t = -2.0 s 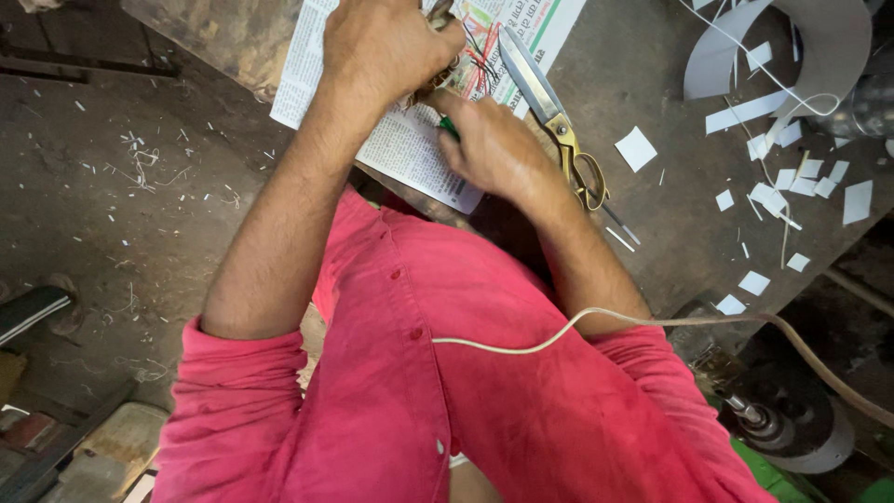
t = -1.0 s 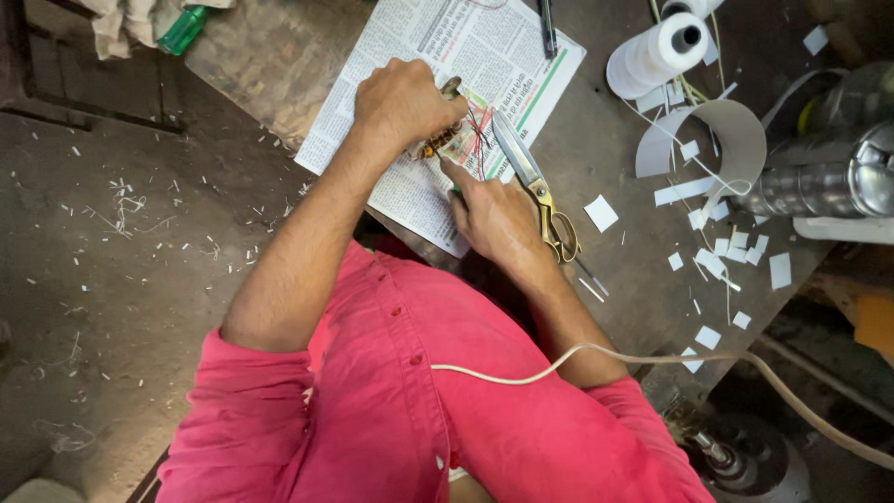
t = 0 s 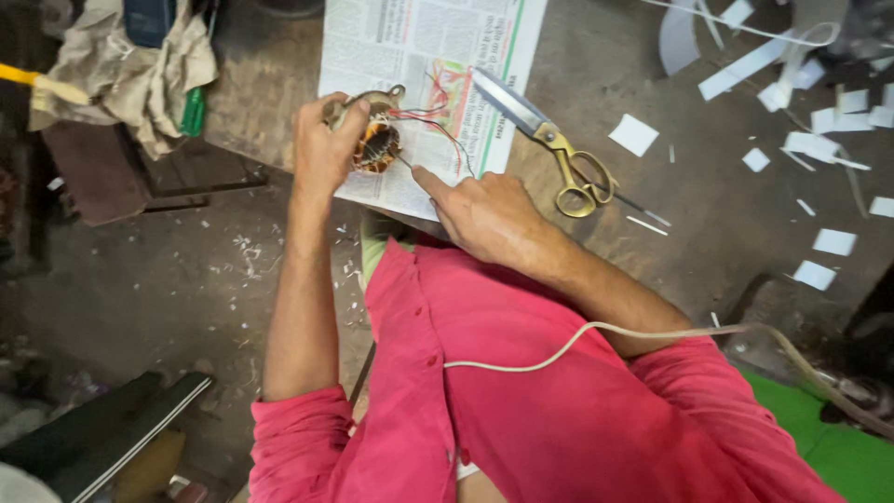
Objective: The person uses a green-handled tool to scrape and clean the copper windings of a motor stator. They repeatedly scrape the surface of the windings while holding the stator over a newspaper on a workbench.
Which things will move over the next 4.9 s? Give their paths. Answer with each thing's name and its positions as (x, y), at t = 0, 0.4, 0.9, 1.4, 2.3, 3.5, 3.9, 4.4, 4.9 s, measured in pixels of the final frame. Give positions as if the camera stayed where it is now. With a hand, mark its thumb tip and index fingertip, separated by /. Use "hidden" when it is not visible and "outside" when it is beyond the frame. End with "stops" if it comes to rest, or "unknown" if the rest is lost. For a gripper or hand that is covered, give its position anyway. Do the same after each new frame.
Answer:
motor stator with copper windings: (369, 136) (375, 139) (381, 143) (383, 149) (396, 133) (399, 122) (396, 115) (391, 115) (388, 116)
green-handled scraping tool: (423, 179) (418, 184) (417, 183) (416, 188) (432, 154) (429, 164) (424, 158) (423, 169) (444, 170)
left hand: (366, 104)/(366, 112) (366, 120)/(373, 115) (374, 126)/(375, 129) (380, 124)/(366, 140) (370, 108)/(387, 123) (413, 97)/(379, 110) (408, 93)/(378, 107) (400, 91)/(375, 100) (401, 93)/(372, 100)
right hand: (446, 208)/(422, 166) (439, 211)/(419, 176) (439, 212)/(421, 181) (431, 209)/(412, 180) (451, 171)/(429, 136) (443, 187)/(426, 151) (439, 182)/(420, 146) (443, 201)/(426, 165) (455, 188)/(429, 160)

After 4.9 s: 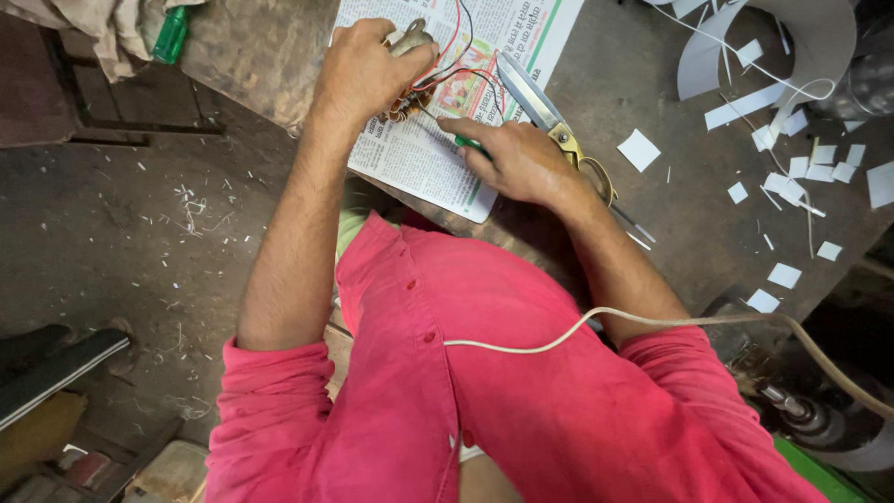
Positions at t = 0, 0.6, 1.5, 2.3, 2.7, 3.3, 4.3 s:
motor stator with copper windings: (409, 70) (418, 65) (391, 72) stops
green-handled scraping tool: (458, 137) (453, 125) (434, 147) (430, 144) (433, 149) (433, 154) (436, 121)
left hand: (429, 48)/(395, 50) (434, 57)/(404, 38) (405, 54)/(386, 43) (398, 59)/(388, 44) (403, 55)/(387, 48) (403, 59)/(392, 31) (372, 77)/(366, 46)
right hand: (467, 157)/(445, 124) (453, 141)/(428, 114) (447, 167)/(428, 128) (437, 168)/(420, 125) (441, 172)/(424, 130) (441, 172)/(422, 132) (443, 134)/(428, 91)

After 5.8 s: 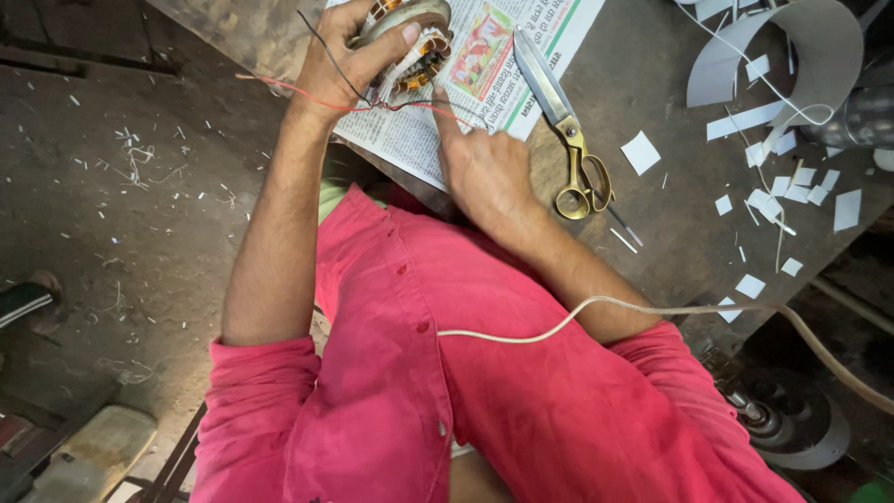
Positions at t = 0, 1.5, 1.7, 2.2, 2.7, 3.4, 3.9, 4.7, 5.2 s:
green-handled scraping tool: (439, 101) (477, 208) (556, 257) (454, 132) (461, 123) (434, 104) (437, 120) (438, 122) (434, 131)
right hand: (452, 141)/(444, 84) (491, 221)/(468, 179) (559, 266)/(529, 230) (460, 151)/(446, 105) (467, 141)/(449, 99) (445, 126)/(433, 76) (439, 147)/(435, 98) (442, 147)/(436, 101) (440, 158)/(432, 108)

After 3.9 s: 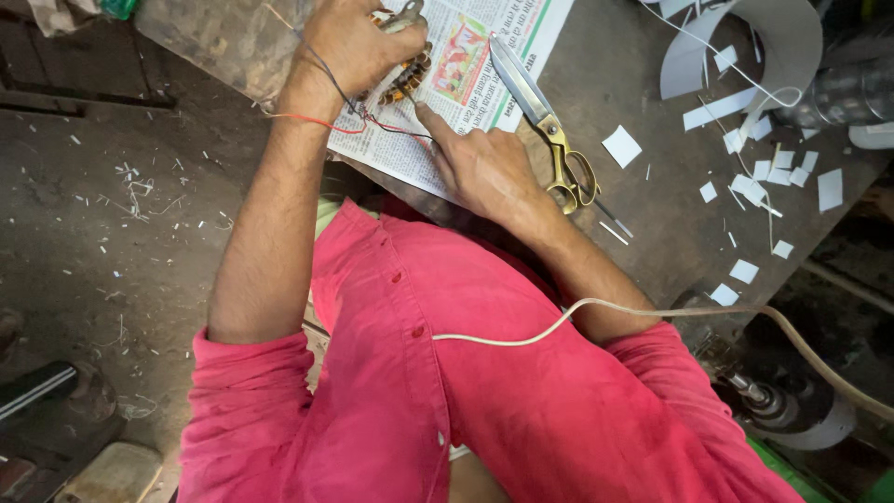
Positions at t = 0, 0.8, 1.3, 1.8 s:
left hand: (413, 27)/(399, 7) (420, 29)/(388, 25) (415, 26)/(396, 15) (418, 28)/(396, 13)

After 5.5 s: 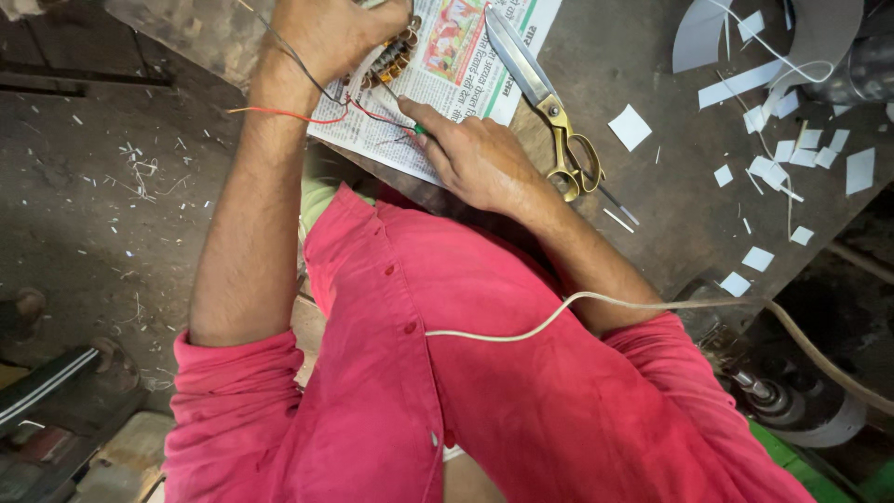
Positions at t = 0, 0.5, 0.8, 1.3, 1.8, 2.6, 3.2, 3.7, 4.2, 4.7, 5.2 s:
motor stator with copper windings: (388, 42) (395, 45) (395, 45) (360, 38) (364, 41) (366, 51) (364, 49) (370, 48) (368, 41) (349, 44) (339, 53)
green-handled scraping tool: (416, 126) (416, 105) (405, 121) (399, 115) (397, 114) (400, 121) (404, 123) (404, 128) (406, 116) (444, 134) (554, 32)
left hand: (389, 16)/(383, 13) (375, 16)/(381, 19) (402, 12)/(384, 5) (360, 10)/(352, 3) (366, 19)/(339, 9) (374, 24)/(339, 41) (368, 21)/(334, 35) (380, 27)/(343, 20) (374, 27)/(347, 5) (353, 20)/(333, 27) (294, 21)/(323, 27)
right hand: (426, 142)/(406, 95) (419, 114)/(399, 76) (416, 134)/(401, 90) (418, 154)/(401, 103) (419, 154)/(400, 102) (409, 144)/(390, 102) (420, 149)/(400, 105) (410, 146)/(391, 105) (409, 134)/(387, 92) (449, 152)/(427, 105) (555, 43)/outside

